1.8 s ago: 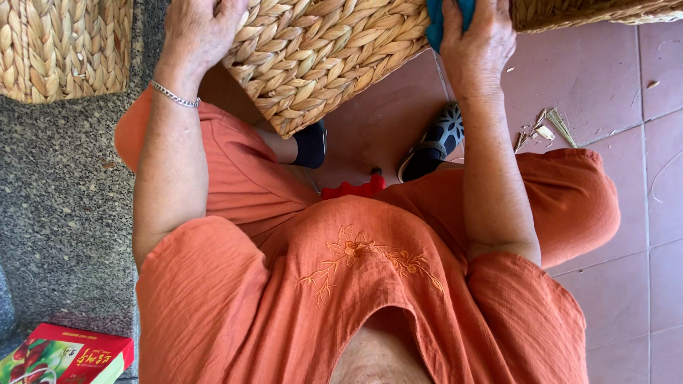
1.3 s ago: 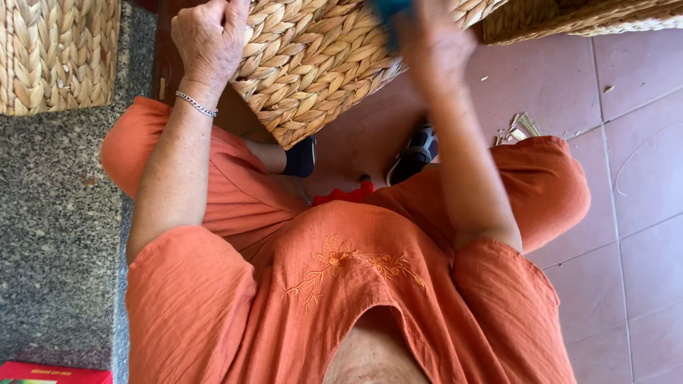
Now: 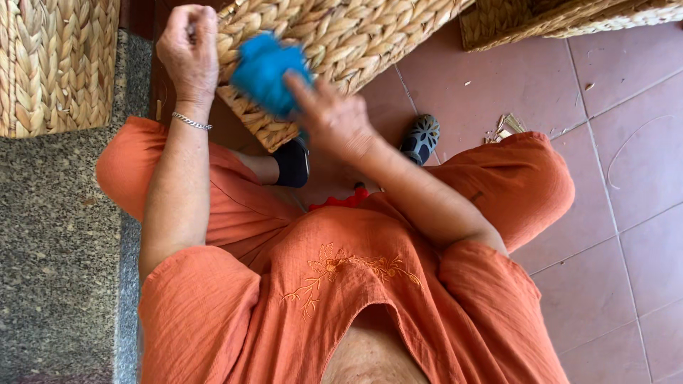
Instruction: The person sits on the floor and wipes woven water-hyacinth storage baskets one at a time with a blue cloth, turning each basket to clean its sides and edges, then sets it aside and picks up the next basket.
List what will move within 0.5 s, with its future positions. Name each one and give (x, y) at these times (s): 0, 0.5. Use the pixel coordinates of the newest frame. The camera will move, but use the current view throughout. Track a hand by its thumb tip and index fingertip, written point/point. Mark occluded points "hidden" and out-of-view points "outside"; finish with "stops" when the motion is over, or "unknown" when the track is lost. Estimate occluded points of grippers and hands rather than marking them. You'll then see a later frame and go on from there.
blue cloth: (269, 75) (438, 20)
woven water-hyacinth basket: (331, 48) (310, 50)
left hand: (208, 9)/(208, 17) (202, 4)/(202, 38)
right hand: (301, 113)/(298, 70) (435, 11)/outside

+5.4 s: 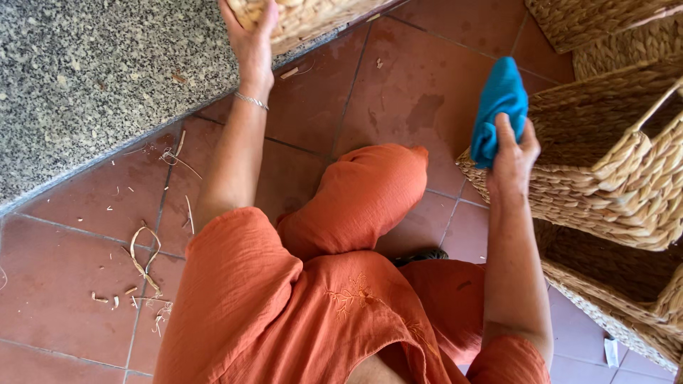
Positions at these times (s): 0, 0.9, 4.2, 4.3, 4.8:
blue cloth: (499, 107) (388, 110) hidden (451, 120) (583, 83)
small woven basket with handle slots: hidden hidden (431, 154) (469, 136) (469, 140)
right hand: (503, 114)/(505, 110) (395, 80)/(386, 84) unknown

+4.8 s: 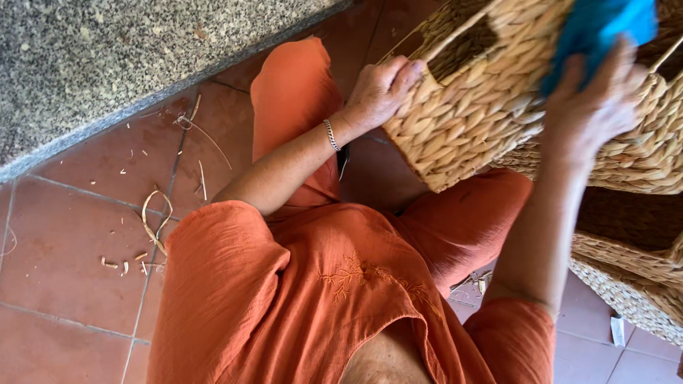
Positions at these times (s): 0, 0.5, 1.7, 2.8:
blue cloth: (600, 34) (574, 41) (406, 99) (476, 61)
small woven basket with handle slots: (486, 96) (466, 96) (448, 76) (377, 120)
left hand: (418, 62)/(406, 75) (395, 67)/(382, 81) (361, 73)/(354, 87) (308, 92)/(318, 106)
right hand: (570, 61)/(610, 34) (554, 69)/(587, 41) (421, 135)/(431, 108) (481, 90)/(503, 64)

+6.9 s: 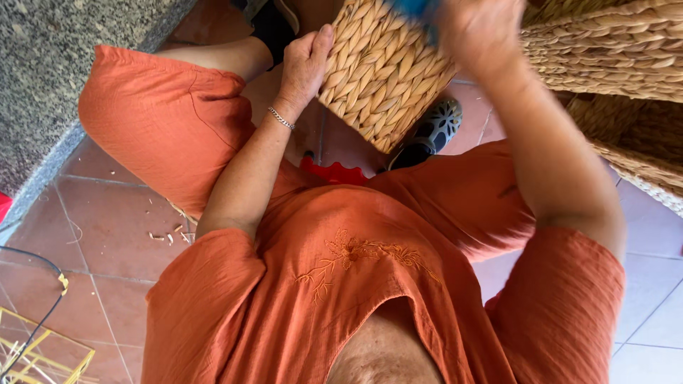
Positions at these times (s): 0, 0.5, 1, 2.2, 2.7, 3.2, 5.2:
blue cloth: (416, 11) (350, 77) hidden outside (337, 90) outside outside
small woven basket with handle slots: (390, 69) (420, 39) (407, 58) (403, 41) (409, 23) (396, 39) outside
left hand: (328, 31)/(328, 53) (326, 32)/(322, 44) (325, 40)/(318, 47) (313, 34)/(313, 53) (312, 36)/(314, 52) (316, 35)/(313, 60) outside
right hand: (430, 38)/(425, 10) (385, 106)/(379, 70) unknown

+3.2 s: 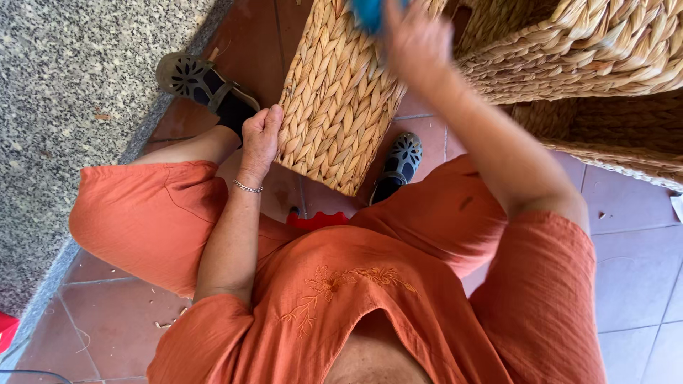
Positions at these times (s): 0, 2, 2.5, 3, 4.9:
blue cloth: (371, 13) (364, 20) (292, 81) outside (375, 22)
small woven basket with handle slots: (347, 94) (343, 60) (362, 29) (367, 78) (347, 97)
left hand: (277, 107)/(279, 127) (236, 17)/(271, 27) (240, 37)/(258, 60) (291, 53)/(300, 73) unknown
right hand: (373, 57)/(379, 24) (393, 61)/(406, 5) (353, 106)/(334, 83) outside (383, 56)/(398, 1)

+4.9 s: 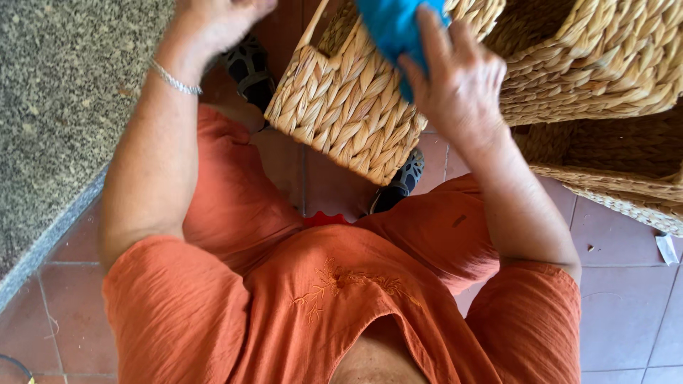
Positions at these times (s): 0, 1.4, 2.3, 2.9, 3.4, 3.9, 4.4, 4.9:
blue cloth: (397, 30) (322, 38) (284, 84) (284, 99) outside outside (286, 101) (350, 9)
small woven basket with handle slots: (363, 96) (340, 39) (347, 30) (345, 33) (349, 49) (350, 54) (351, 29) (345, 50)
right hand: (400, 62)/(420, 13) (347, 86)/(354, 61) (319, 110)/(319, 80) (327, 129)/(326, 102) (416, 4)/outside (375, 17)/outside (319, 135)/(323, 92) (363, 67)/(377, 36)

